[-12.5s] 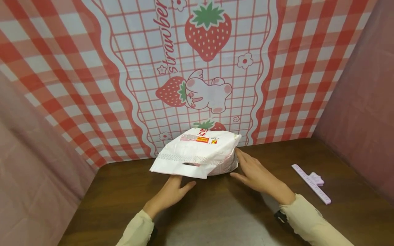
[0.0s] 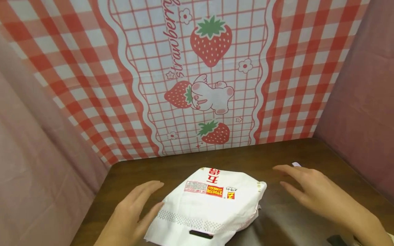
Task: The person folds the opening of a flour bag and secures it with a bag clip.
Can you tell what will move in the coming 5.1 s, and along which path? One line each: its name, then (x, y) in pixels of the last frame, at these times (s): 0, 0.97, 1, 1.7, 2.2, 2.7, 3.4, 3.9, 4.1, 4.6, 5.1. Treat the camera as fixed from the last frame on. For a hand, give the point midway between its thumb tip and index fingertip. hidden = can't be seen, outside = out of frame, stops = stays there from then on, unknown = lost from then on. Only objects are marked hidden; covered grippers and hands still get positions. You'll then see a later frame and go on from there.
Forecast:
left hand: (169, 193) (215, 226) (216, 227) (223, 237) (223, 238) (222, 240) (213, 234) (212, 231) (211, 228) (210, 224) (200, 216)
right hand: (278, 179) (247, 200) (247, 200) (245, 202) (245, 202) (246, 201) (246, 200) (238, 209) (237, 210) (239, 211) (241, 207)

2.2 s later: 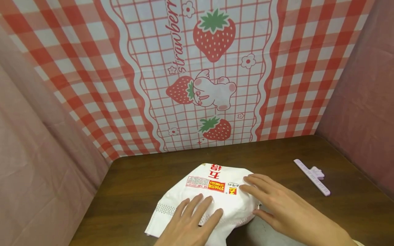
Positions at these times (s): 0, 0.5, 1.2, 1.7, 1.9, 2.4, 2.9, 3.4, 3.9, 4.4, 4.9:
white flour bag with red print: (208, 198) (208, 199) (207, 199) (208, 199) (208, 199) (208, 199) (211, 198) (214, 197) (215, 196) (215, 196) (215, 193)
left hand: (225, 233) (224, 236) (216, 230) (215, 227) (214, 224) (214, 220) (203, 212) (174, 199) (160, 194) (158, 186) (161, 177)
right hand: (248, 199) (248, 198) (249, 196) (241, 205) (240, 206) (241, 207) (245, 203) (245, 187) (247, 181) (250, 178) (251, 172)

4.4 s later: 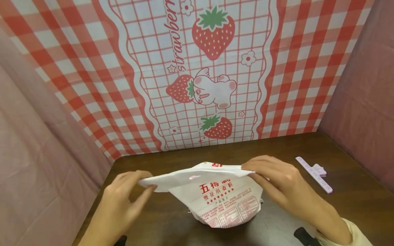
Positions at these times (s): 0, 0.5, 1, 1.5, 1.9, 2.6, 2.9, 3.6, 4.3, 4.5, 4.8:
white flour bag with red print: (214, 193) (215, 190) (214, 184) (215, 179) (220, 176) (219, 172) stops
left hand: (158, 183) (161, 174) (168, 177) (170, 165) (174, 160) (173, 154) (170, 151) (169, 149) (165, 143) (167, 143) (169, 144)
right hand: (250, 174) (251, 169) (254, 164) (260, 158) (266, 154) stops

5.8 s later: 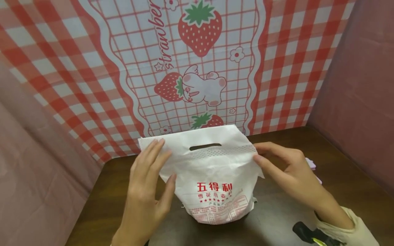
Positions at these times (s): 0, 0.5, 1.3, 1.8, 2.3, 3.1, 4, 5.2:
white flour bag with red print: (211, 174) (218, 176) (222, 181) (221, 183) (221, 184) (221, 186) (222, 187) (221, 190)
left hand: (177, 162) (219, 173) (242, 142) (234, 149) (233, 151) (230, 154) (234, 154) (232, 163)
right hand: (255, 155) (257, 158) (256, 165) (258, 167) (256, 166) (262, 172) (266, 174) (266, 177)

